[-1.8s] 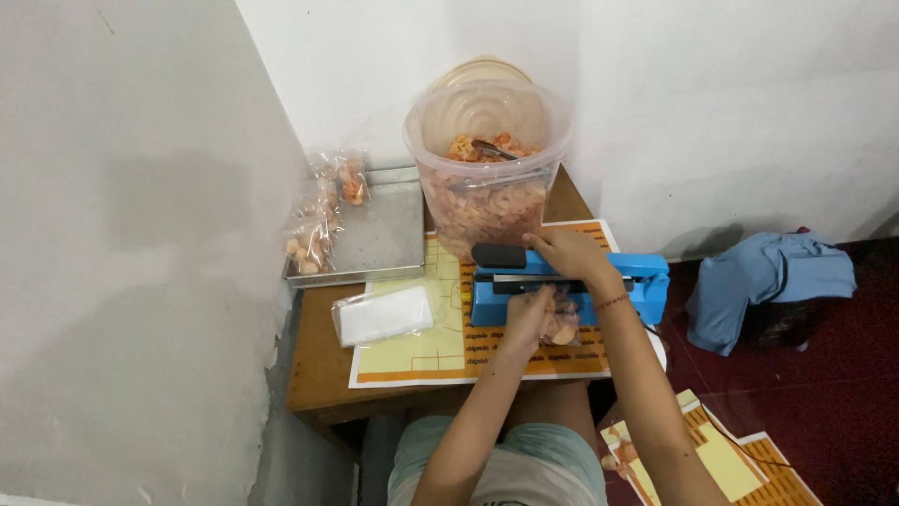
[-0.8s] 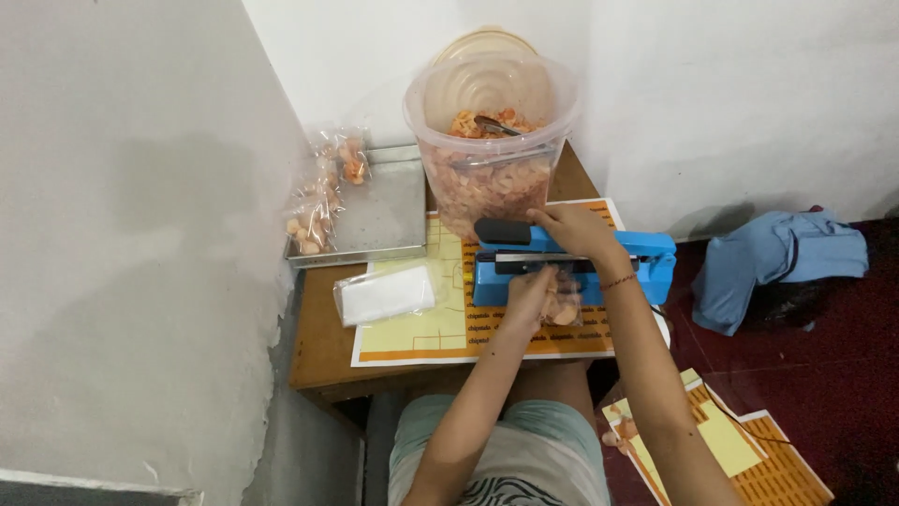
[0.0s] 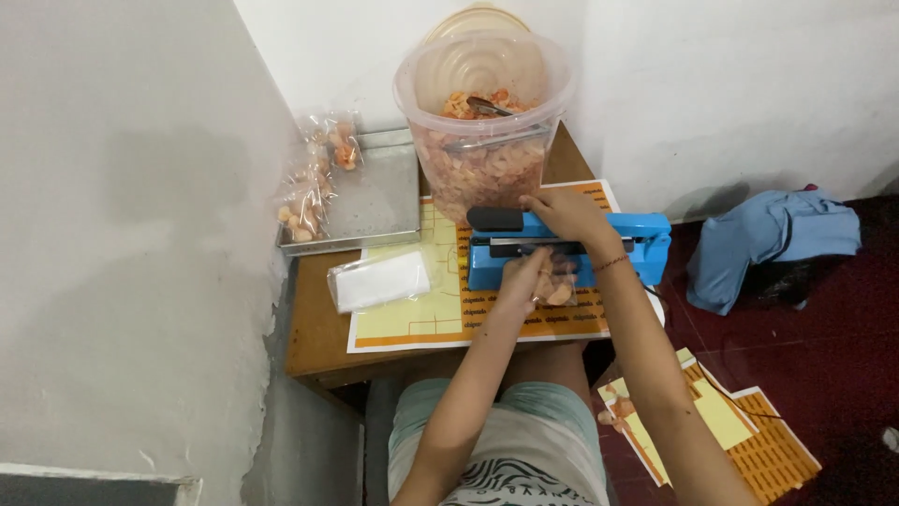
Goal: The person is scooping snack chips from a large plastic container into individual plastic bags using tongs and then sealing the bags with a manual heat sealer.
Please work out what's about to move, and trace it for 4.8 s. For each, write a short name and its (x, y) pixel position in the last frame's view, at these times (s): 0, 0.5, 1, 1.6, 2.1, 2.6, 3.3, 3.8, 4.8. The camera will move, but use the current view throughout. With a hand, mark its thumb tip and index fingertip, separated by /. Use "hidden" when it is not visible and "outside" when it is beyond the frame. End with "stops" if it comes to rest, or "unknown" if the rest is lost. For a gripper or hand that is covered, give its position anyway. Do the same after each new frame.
left hand: (560, 238)/(559, 263) (559, 239)/(557, 264) (549, 245)/(548, 265) (524, 212)/(515, 260) (513, 205)/(503, 201) stops
right hand: (517, 196)/(526, 214) (517, 197)/(524, 212) (516, 196)/(523, 210) (521, 199)/(537, 217) (522, 204)/(538, 220) (521, 202)/(535, 216) (523, 202)/(539, 216) (519, 201)/(538, 217) (552, 235)/(560, 201)

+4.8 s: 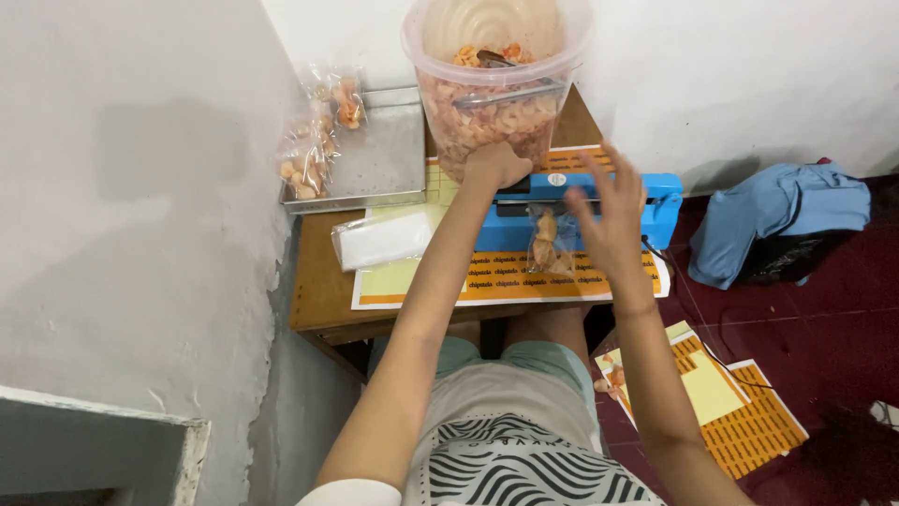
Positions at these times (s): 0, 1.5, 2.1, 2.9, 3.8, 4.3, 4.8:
small clear bag of chips: (549, 243) (550, 236) (563, 227) (578, 237) (556, 273) (564, 219) (544, 254)
left hand: (525, 163)/(517, 156) (535, 145)/(522, 149) (503, 195)/(523, 189) (538, 234)/(540, 219) (549, 250)/(539, 216) (570, 251)/(559, 202) (515, 228)/(543, 216)
right hand: (567, 189)/(577, 154) (550, 257)/(540, 219) (570, 236)/(554, 209) (614, 249)/(578, 237) (585, 244)/(584, 233) (546, 245)/(546, 223) (563, 232)/(562, 217)

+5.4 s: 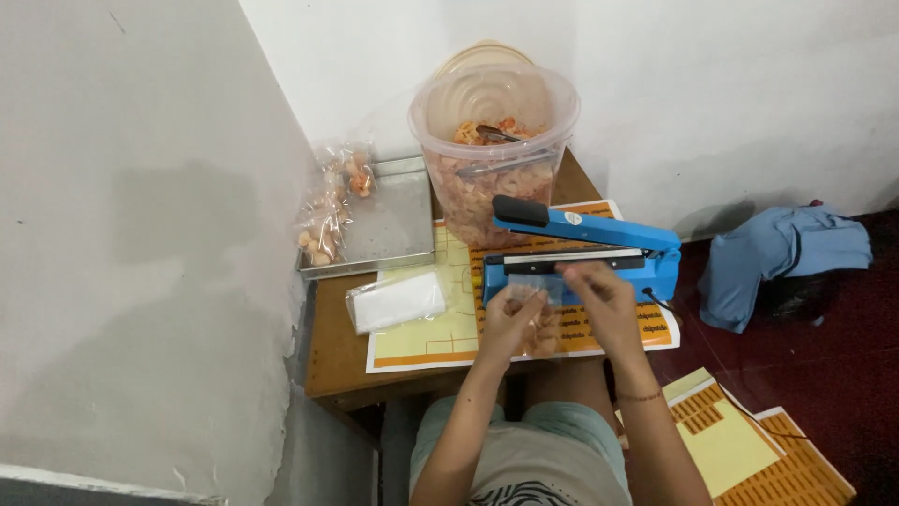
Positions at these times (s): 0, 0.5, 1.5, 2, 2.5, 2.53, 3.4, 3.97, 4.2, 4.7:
small clear bag of chips: (537, 318) (540, 302) (547, 301) stops
left hand: (548, 291)/(539, 298) (542, 277)/(542, 297) (545, 273)/(543, 285) (542, 272)/(543, 286) stops
right hand: (562, 269)/(556, 275) (517, 202)/(528, 223) (506, 216)/(518, 238) (503, 219)/(517, 239) (503, 219)/(517, 238) (503, 219)/(517, 238) (500, 219)/(524, 234) stops

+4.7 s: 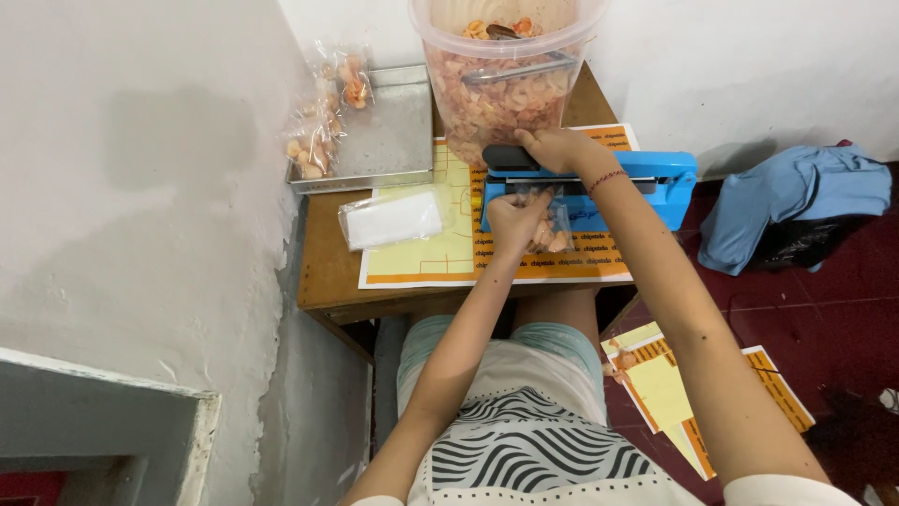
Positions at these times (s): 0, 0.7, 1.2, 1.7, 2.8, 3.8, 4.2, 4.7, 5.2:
small clear bag of chips: (552, 228) (552, 231) (551, 226) (549, 229) (549, 228) (530, 231) (532, 224) (557, 249) (557, 257)
left hand: (544, 194)/(541, 206) (543, 195)/(539, 218) (549, 197)/(545, 209) (544, 197)/(540, 211) (542, 195)/(538, 210) (540, 207)/(530, 217) (548, 220)/(530, 216) (576, 253)/(566, 226) (570, 266)/(560, 243)
right hand: (513, 130)/(535, 152) (511, 130)/(531, 146) (511, 132)/(529, 150) (508, 132)/(528, 146) (513, 137)/(527, 155) (512, 139)/(531, 160) (598, 141)/(564, 118) (605, 202)/(589, 206) (693, 193)/(586, 213)

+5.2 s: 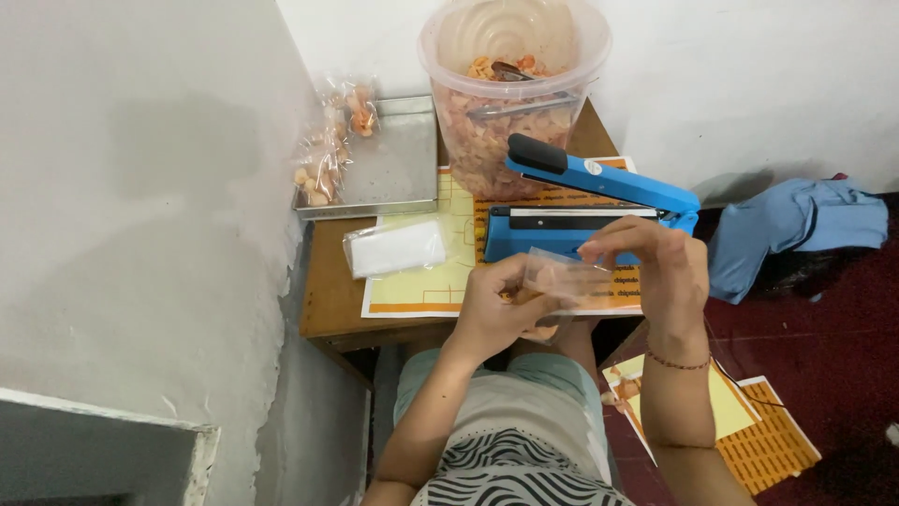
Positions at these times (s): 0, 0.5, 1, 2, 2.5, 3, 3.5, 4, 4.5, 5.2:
small clear bag of chips: (558, 290) (549, 287) (527, 281) (377, 122) (355, 108) (353, 108) (340, 104) (361, 114) stops
left hand: (571, 298)/(560, 276) (557, 289)/(553, 277) (510, 265)/(528, 259) (348, 110)/(341, 104) (373, 135)/(350, 114) (371, 140)/(353, 111) (340, 123)/(326, 103) (322, 134)/(372, 92) (419, 231)/(404, 215) (356, 230)/(338, 220)
right hand: (690, 233)/(586, 248) (573, 260)/(574, 262) (540, 264)/(555, 265) (374, 135)/(374, 128) (355, 117)/(364, 106) (347, 111)/(367, 98) (323, 77)/(325, 83) (397, 214)/(382, 161) (457, 227)/(459, 199) (450, 236)/(453, 207)

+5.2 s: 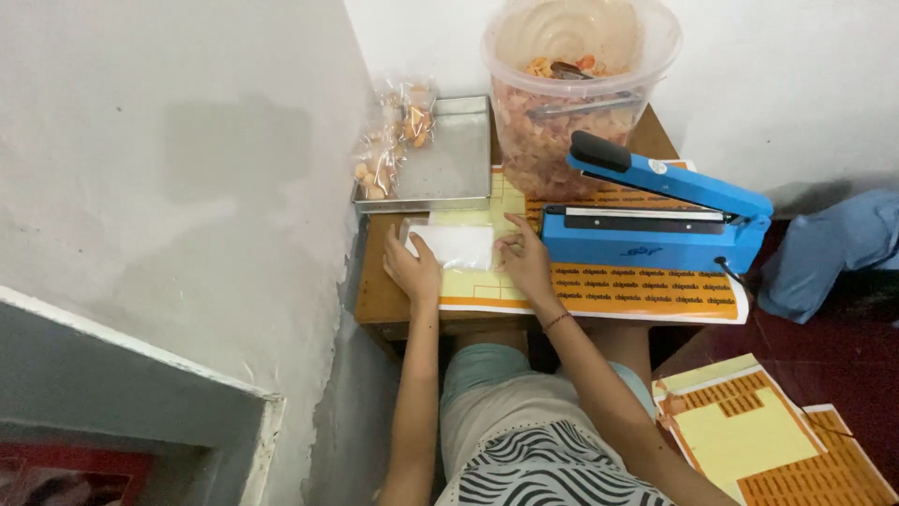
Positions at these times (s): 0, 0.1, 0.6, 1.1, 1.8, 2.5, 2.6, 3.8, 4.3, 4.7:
single empty clear plastic bag: hidden hidden hidden hidden (479, 251) (613, 248) (633, 249) (584, 278) (583, 281) (573, 280)
left hand: (411, 234)/(394, 225) (412, 235)/(396, 225) (414, 238)/(405, 229) (414, 239)/(405, 230) (415, 241)/(406, 231) (415, 236)/(399, 221) (446, 230)/(440, 214) (595, 290)/(609, 269) (595, 288)/(602, 294) (586, 280)/(587, 290)
right hand: (503, 244)/(507, 215) (505, 248)/(507, 216) (499, 252)/(509, 215) (508, 243)/(529, 205) (504, 248)/(512, 215) (604, 224)/(640, 191) (621, 232)/(667, 189) (607, 271)/(613, 253) (606, 267)/(610, 251) (616, 255)/(613, 254)

